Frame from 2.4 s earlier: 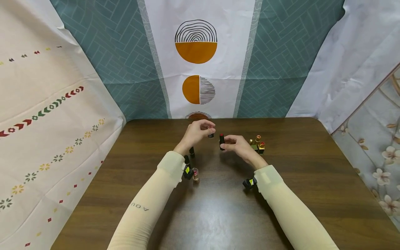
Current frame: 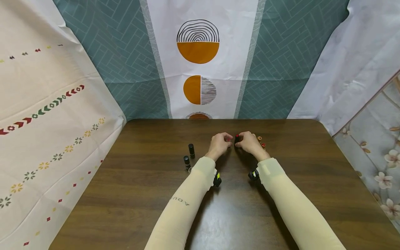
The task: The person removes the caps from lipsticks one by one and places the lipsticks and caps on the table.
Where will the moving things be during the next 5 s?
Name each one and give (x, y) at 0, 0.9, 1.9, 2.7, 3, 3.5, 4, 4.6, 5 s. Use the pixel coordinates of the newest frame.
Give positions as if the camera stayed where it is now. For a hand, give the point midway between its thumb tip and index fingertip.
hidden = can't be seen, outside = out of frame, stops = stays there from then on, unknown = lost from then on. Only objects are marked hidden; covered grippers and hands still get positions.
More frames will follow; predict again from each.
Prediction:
rose-gold lipstick: (196, 177) (196, 177) (196, 177) (196, 177) (196, 177) (196, 177) (196, 177) (202, 180) (210, 173)
clear lipstick cap: (195, 173) (195, 173) (195, 173) (195, 173) (195, 173) hidden hidden (200, 175) (208, 168)
left hand: (231, 141) (233, 142) (236, 132) (215, 150) (211, 162) (204, 179) (197, 179) (203, 173) (208, 163)
right hand: (235, 141) (235, 142) (238, 128) (228, 150) (225, 158) (220, 169) (213, 173) (209, 170) (206, 171)

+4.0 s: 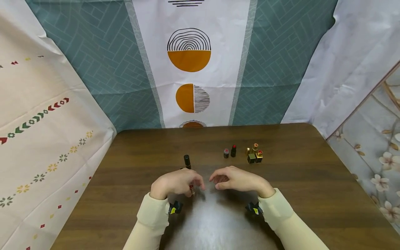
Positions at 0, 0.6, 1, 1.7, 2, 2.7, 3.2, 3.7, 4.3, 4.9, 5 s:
rose-gold lipstick: (193, 191) (199, 193) (208, 185) (212, 177) (210, 172) (211, 168) (210, 168) (210, 168) (222, 155) (236, 147) (239, 146)
clear lipstick cap: hidden (197, 187) (204, 179) (208, 171) (209, 165) (209, 160) (209, 160) (209, 160) (202, 152) (210, 159) (211, 161)
left hand: (194, 192) (200, 185) (205, 174) (209, 166) (210, 159) (211, 151) (210, 151) (210, 150) (203, 144) (212, 152) (213, 153)
right hand: (210, 185) (206, 181) (203, 182) (205, 177) (204, 173) (205, 168) (205, 168) (206, 168) (218, 160) (232, 153) (234, 151)

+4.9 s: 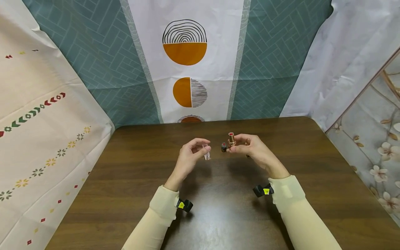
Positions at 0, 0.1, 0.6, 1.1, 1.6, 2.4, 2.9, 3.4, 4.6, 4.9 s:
rose-gold lipstick: (232, 140) (235, 139) (239, 137) (241, 138) (240, 144) (236, 153) (235, 152) (235, 151) hidden hidden
clear lipstick cap: (206, 153) (208, 154) (214, 159) (216, 161) (225, 157) (228, 156) stops
left hand: (208, 145) (210, 147) (216, 152) (219, 155) (227, 152) (230, 151) (228, 152) (228, 151) (219, 139) (209, 139)
right hand: (228, 146) (231, 145) (235, 141) (236, 143) (235, 148) (232, 157) (232, 155) (232, 154) (224, 144) (218, 144)

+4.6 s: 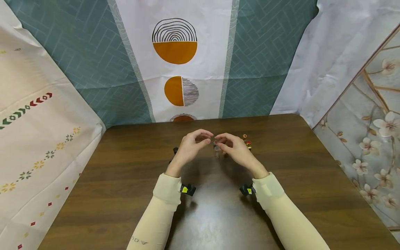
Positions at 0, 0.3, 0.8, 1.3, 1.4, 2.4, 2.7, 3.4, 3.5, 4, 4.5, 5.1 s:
gold lipstick with black base: (179, 159) (179, 159) (179, 159) (179, 159) (179, 159) (179, 159) (179, 161) (184, 160) (184, 159) (186, 156) (187, 155) (188, 152)
black lipstick cap: (176, 150) (176, 150) (176, 150) (176, 150) (176, 150) (176, 150) (176, 151) (181, 152) (182, 151) (183, 149) (182, 148) (183, 146)
left hand: (210, 138) (200, 138) (189, 137) (183, 140) (182, 141) (179, 151) (177, 148) (180, 143) (180, 142) (182, 141) (181, 140) (180, 137)
right hand: (215, 142) (209, 142) (203, 142) (196, 148) (195, 150) (186, 154) stops

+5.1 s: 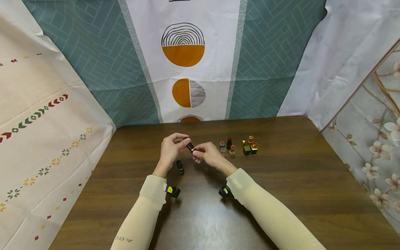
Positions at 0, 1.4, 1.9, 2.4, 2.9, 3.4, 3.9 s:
gold lipstick with black base: (195, 152) (196, 149) (199, 150) (200, 146) (203, 142) (212, 140) (228, 139)
black lipstick cap: (190, 146) (191, 144) (169, 130) (186, 139) (191, 141) (197, 141) (209, 143)
left hand: (187, 138) (189, 135) (167, 122) (185, 130) (190, 133) (198, 133) (211, 135)
right hand: (190, 154) (192, 150) (197, 153) (197, 148) (201, 145) (211, 142) (226, 140)

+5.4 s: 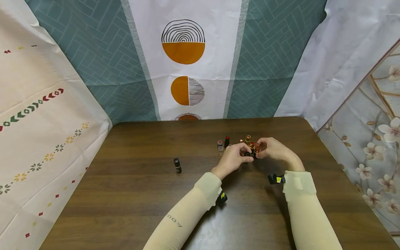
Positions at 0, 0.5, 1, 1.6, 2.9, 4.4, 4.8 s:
gold lipstick with black base: (257, 149) (256, 156) stops
left hand: (251, 156) (251, 158) (252, 158) (250, 152) (213, 139) (177, 158) (178, 162)
right hand: (255, 153) (255, 160) (254, 160) (256, 156) (238, 136) (200, 156) (190, 162)

